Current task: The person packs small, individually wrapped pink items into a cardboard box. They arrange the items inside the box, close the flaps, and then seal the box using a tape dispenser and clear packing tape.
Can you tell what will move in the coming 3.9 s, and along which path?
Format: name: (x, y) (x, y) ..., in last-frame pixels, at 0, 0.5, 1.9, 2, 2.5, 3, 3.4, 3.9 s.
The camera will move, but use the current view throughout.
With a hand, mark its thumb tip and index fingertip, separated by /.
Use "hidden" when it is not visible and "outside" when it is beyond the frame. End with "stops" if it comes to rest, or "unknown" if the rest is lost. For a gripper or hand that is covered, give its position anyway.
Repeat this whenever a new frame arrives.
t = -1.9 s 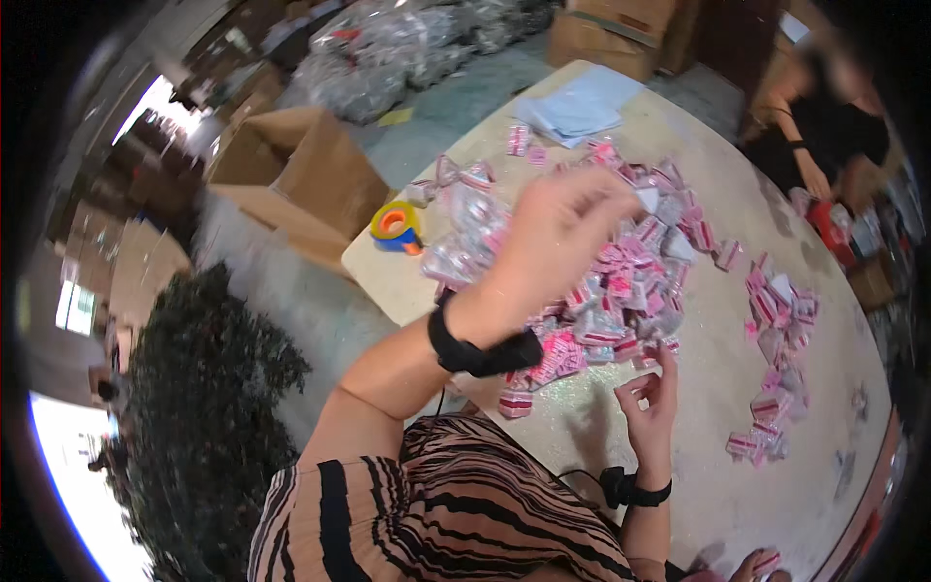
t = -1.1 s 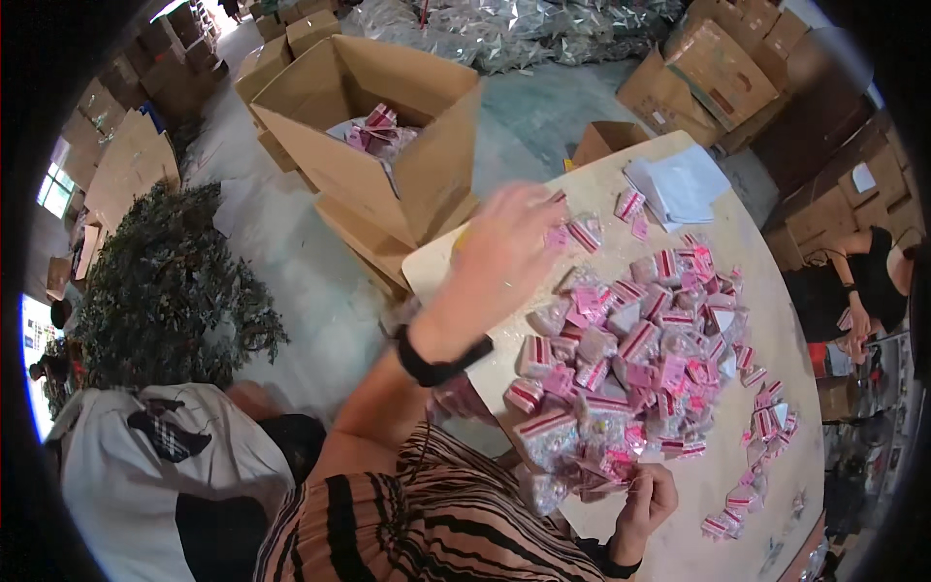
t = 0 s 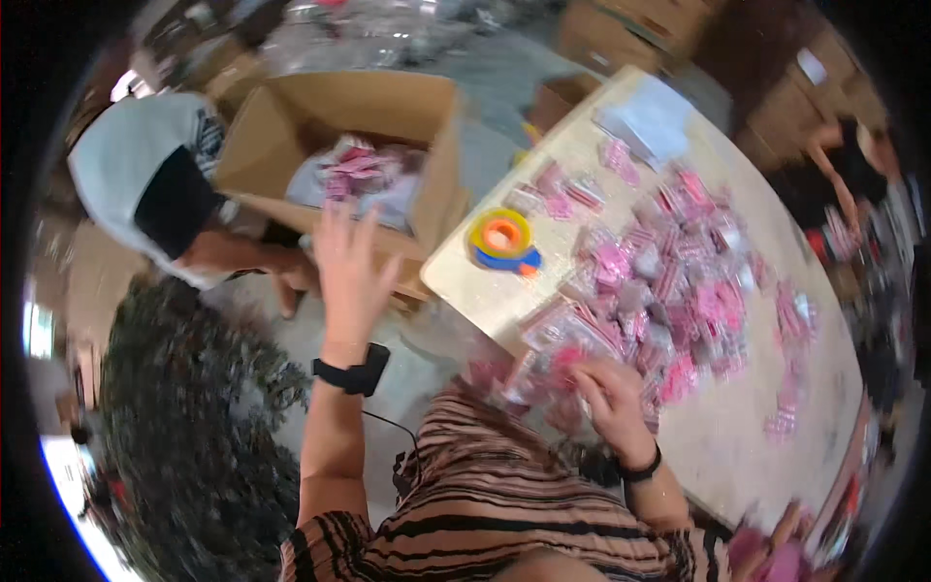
bunch of pink cake-slice ornaments: (550, 364) (454, 338) (441, 319) (435, 327) (432, 335) (452, 337) stops
bunch of pink cake-slice ornaments: hidden hidden (622, 244) (625, 234) (606, 252) stops
left hand: (391, 254)/(376, 207) (477, 327)/(500, 329) (409, 296)/(408, 307) (395, 305)/(395, 316) (393, 312)/(391, 324) (416, 315)/(414, 325) stops
right hand: (576, 376)/(574, 367) (489, 334)/(487, 328) (650, 239)/(649, 242) (654, 236)/(653, 243) (630, 266)/(630, 262) (619, 275)/(623, 271) stops

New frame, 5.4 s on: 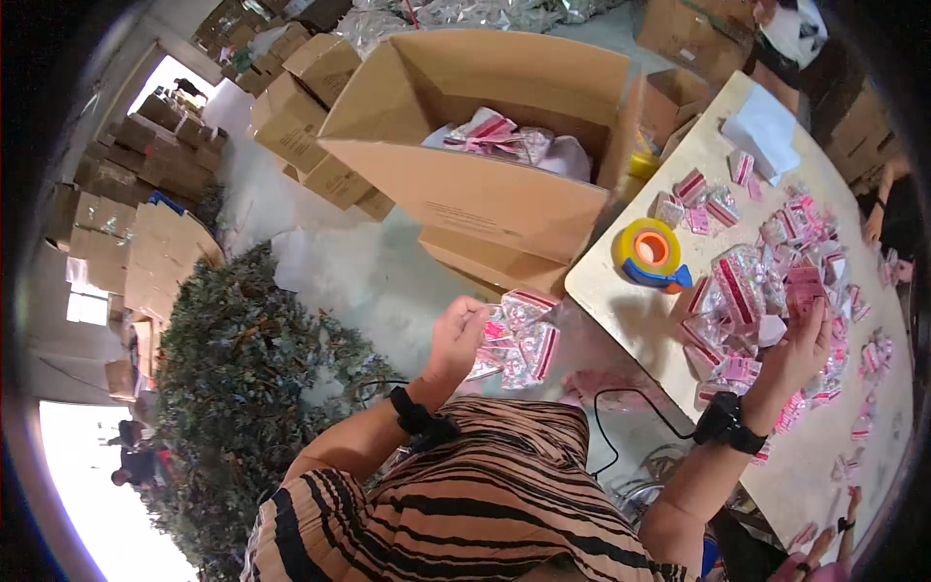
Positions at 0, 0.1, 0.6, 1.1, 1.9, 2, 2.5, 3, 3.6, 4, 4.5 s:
bunch of pink cake-slice ornaments: (514, 339) (485, 342) (358, 334) (337, 338) (330, 287) (326, 273) (300, 246) (302, 237) (272, 207) (286, 187) (319, 211)
bunch of pink cake-slice ornaments: (749, 298) (755, 289) (787, 247) (810, 243) (305, 264) (302, 256) (294, 207) (271, 213) (249, 201) (237, 182) (219, 188)
left hand: (484, 310)/(488, 315) (454, 307)/(460, 310) (337, 306)/(339, 311) (316, 308)/(319, 315) (314, 265)/(316, 269) (312, 258)/(314, 261) (301, 236)/(302, 240) (300, 230)/(302, 233) (290, 186)/(291, 188) (308, 172)/(309, 178) (349, 201)/(349, 206)
right hand: (818, 303)/(813, 289) (824, 297)/(817, 282) (857, 270)/(852, 254) unknown

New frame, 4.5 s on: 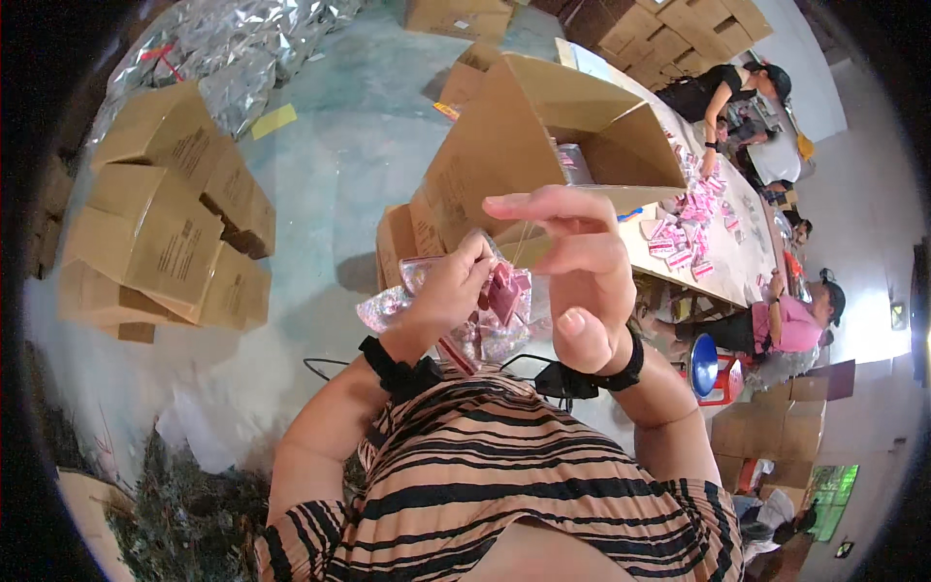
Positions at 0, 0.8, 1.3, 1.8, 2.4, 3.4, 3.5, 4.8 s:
bunch of pink cake-slice ornaments: (407, 303) (431, 303) (446, 288) (452, 275) (452, 235) (654, 292) (652, 296) (717, 202)
bunch of pink cake-slice ornaments: (487, 313) (510, 336) (485, 329) (476, 330) (486, 373) (637, 337) (642, 335) (716, 278)
left hand: (491, 260)/(484, 268) (504, 269)/(500, 275) (457, 235)/(459, 248) (451, 213)/(454, 229) (531, 284)/(532, 283) (665, 269)/(659, 266) (666, 264)/(659, 259) (730, 187)/(730, 187)
right hand: (569, 321)/(542, 263) (524, 314)/(534, 294) (519, 303)/(521, 292) (512, 302)/(518, 290) (470, 340)/(456, 321) (646, 341)/(651, 334) (651, 339)/(656, 333) (722, 282)/(723, 274)

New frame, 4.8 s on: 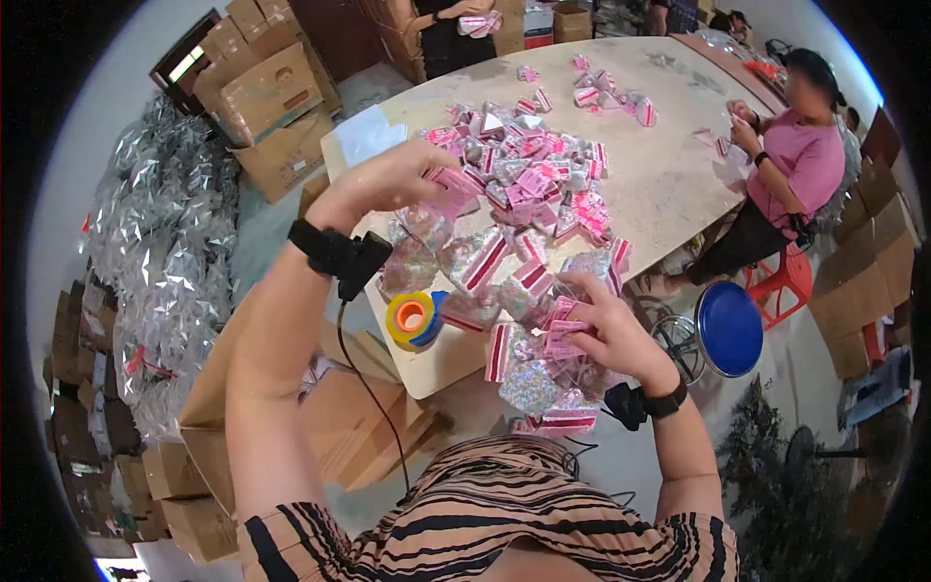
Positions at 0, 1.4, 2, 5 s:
bunch of pink cake-slice ornaments: (444, 255) (406, 223) (312, 254) (346, 416)
bunch of pink cake-slice ornaments: (556, 346) (392, 366) (440, 289) hidden
left hand: (445, 199)/(452, 193) (308, 192)/(342, 153) (247, 242)/(270, 213) (314, 386)/(315, 379)
right hand: (575, 339)/(569, 324) (399, 307)/(375, 282) (445, 238)/(428, 208) unknown

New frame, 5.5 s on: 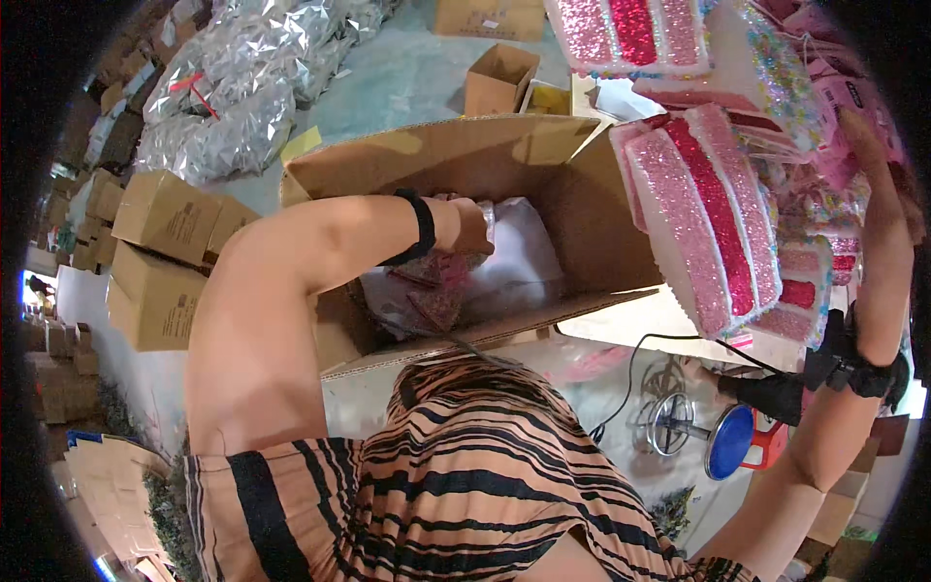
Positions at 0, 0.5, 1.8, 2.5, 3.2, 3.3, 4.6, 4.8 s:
bunch of pink cake-slice ornaments: (432, 262) (429, 255) (399, 277) (410, 283) stops
bunch of pink cake-slice ornaments: (735, 167) (705, 144) (505, 253) (500, 256) (501, 261) (498, 262) (506, 251) (506, 251)
left hand: (466, 250)/(470, 246) (386, 231)/(394, 223) (354, 276)/(365, 225) (335, 364)/(316, 268) (350, 384)/(327, 290) (350, 383)/(329, 290) (333, 348)/(329, 272) (332, 342)/(330, 272)
right hand: (841, 113)/(856, 130) (830, 103)/(822, 64) (553, 224)/(530, 205) (575, 204)/(572, 186) (518, 193)/(515, 178) (509, 199)/(507, 184) (607, 177)/(582, 160) (591, 128)/(554, 104)

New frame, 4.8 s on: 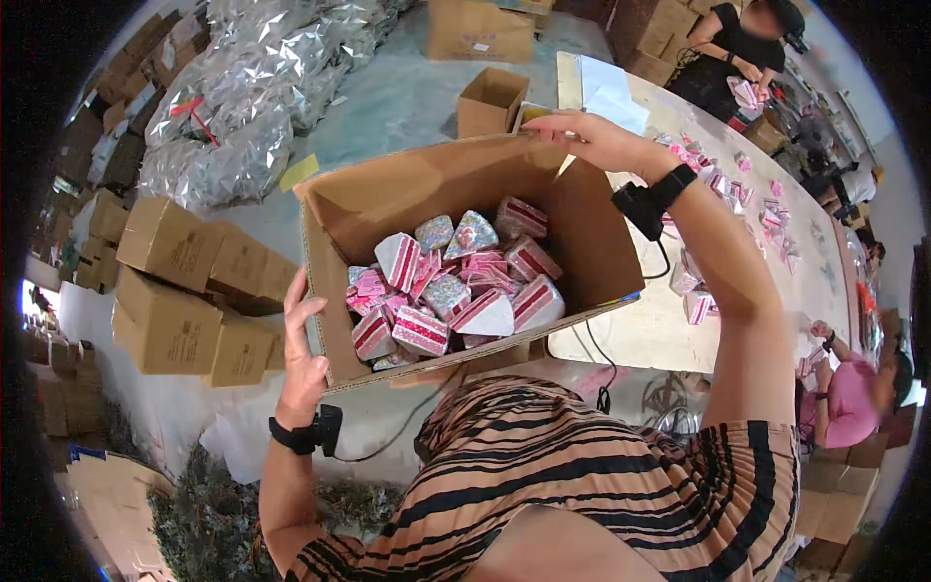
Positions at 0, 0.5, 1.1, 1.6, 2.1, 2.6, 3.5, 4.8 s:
cardboard packing box: (465, 259) (465, 259) (455, 271) (440, 263) (449, 262) (446, 286) (444, 273) (456, 282)
blue and orange tape dispenser with yellowish tape roll: hidden hidden hidden (608, 285) (608, 285) (608, 285) (608, 285) (787, 224)
left hand: (323, 361)/(321, 296) (396, 359)/(410, 295) (399, 357)/(397, 286) (381, 322)/(397, 283) (421, 381)/(438, 320) (430, 376)/(443, 326) (449, 349)/(429, 272) (477, 351)/(461, 278)
right hand: (566, 148)/(528, 127) (565, 167)/(539, 148) (601, 370)/(567, 302) (546, 321)/(531, 292) (522, 277)/(533, 212) (503, 264)/(509, 200) (513, 279)/(543, 224) (755, 199)/(737, 176)

